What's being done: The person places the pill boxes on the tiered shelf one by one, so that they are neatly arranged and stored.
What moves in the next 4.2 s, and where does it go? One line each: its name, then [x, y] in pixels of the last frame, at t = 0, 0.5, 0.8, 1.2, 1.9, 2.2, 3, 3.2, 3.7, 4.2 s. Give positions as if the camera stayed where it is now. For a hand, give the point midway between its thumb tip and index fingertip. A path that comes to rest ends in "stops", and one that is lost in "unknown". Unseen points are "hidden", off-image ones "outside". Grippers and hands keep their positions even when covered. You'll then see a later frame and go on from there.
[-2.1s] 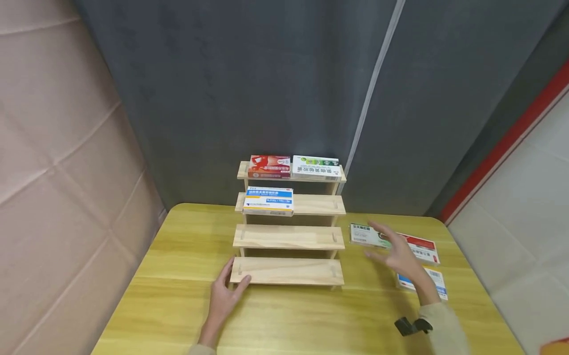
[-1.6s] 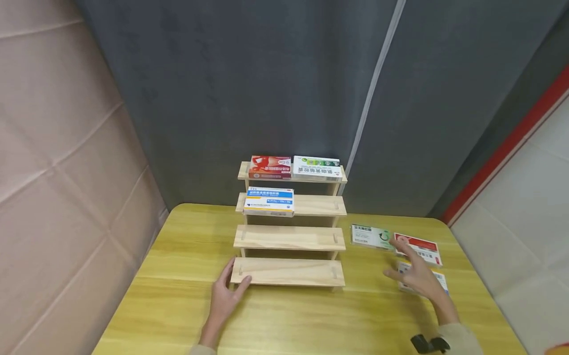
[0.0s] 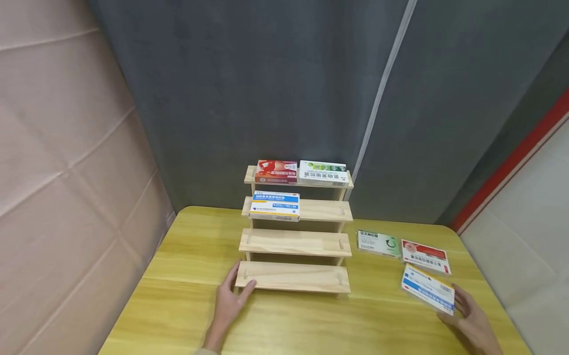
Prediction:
blue and white pill box with yellow stripe: [429, 289] [431, 286] [433, 283] [436, 278] [424, 248] [406, 238] [360, 214] [353, 210] [338, 206] [330, 205]
right hand: [449, 299] [454, 297] [456, 298] [459, 295] [446, 267] [428, 254] [381, 223] [374, 219] [359, 213] [350, 211]

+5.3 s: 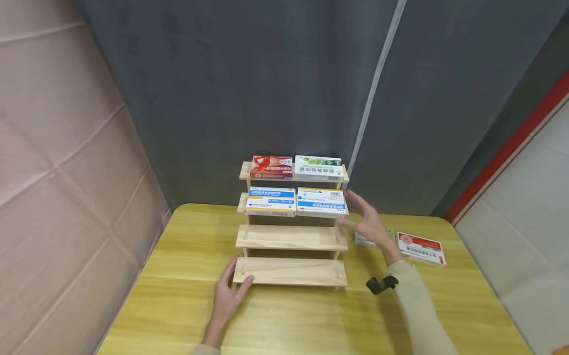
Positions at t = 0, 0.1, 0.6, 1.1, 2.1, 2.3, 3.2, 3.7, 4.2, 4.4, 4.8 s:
green and white pill box: [366, 240] [366, 240] [366, 240] [366, 240] [373, 234] [372, 234] [365, 231] [365, 234] [370, 232] [373, 232] [379, 230]
right hand: [343, 207] [345, 208] [360, 218] [373, 228] [378, 237] [378, 239] [378, 244] [380, 247] [383, 246] [386, 246] [391, 244]

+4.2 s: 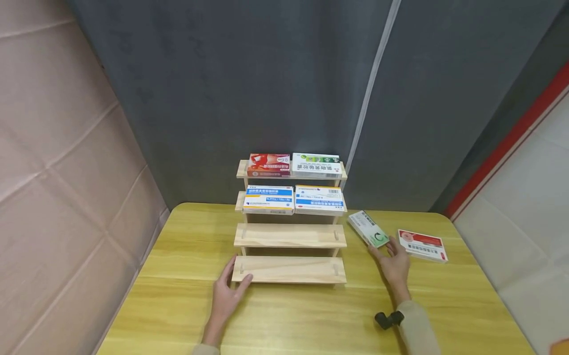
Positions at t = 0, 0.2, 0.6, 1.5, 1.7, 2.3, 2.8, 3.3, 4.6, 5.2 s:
green and white pill box: [368, 230] [371, 229] [377, 227] [388, 225] [392, 224] [392, 222] [382, 223] [366, 224] [304, 243] [282, 246]
right hand: [382, 243] [385, 243] [390, 241] [405, 238] [409, 240] [412, 242] [402, 244] [385, 244] [328, 254] [304, 252]

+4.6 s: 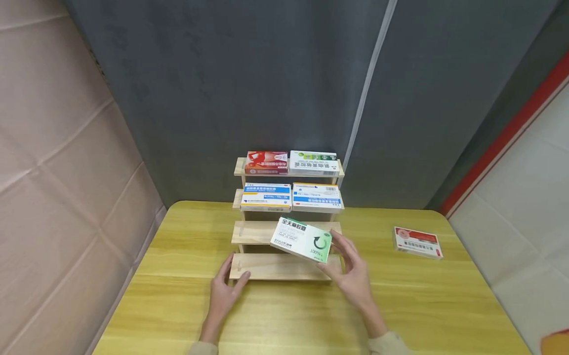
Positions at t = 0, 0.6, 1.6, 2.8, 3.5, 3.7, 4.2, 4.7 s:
green and white pill box: [301, 241] [280, 243] [260, 233] stops
right hand: [325, 251] [301, 249] [279, 234] [281, 231] [293, 236] [296, 236] [306, 238] [321, 239]

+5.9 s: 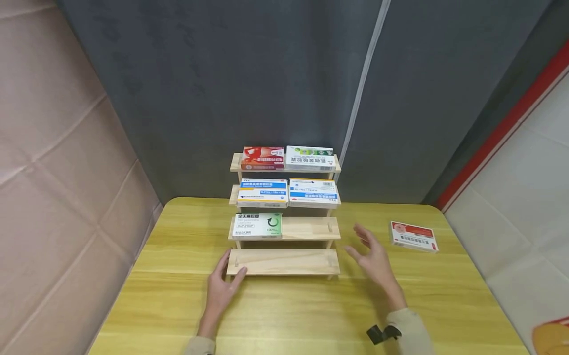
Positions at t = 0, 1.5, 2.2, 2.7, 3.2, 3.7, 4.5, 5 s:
white pill box with red band: [414, 237] [414, 237] [414, 235] [408, 236] [408, 239] [408, 236] [413, 226] [413, 220]
right hand: [352, 238] [411, 236] [417, 239] [419, 243] [426, 249] [426, 248] [433, 238] [435, 232]

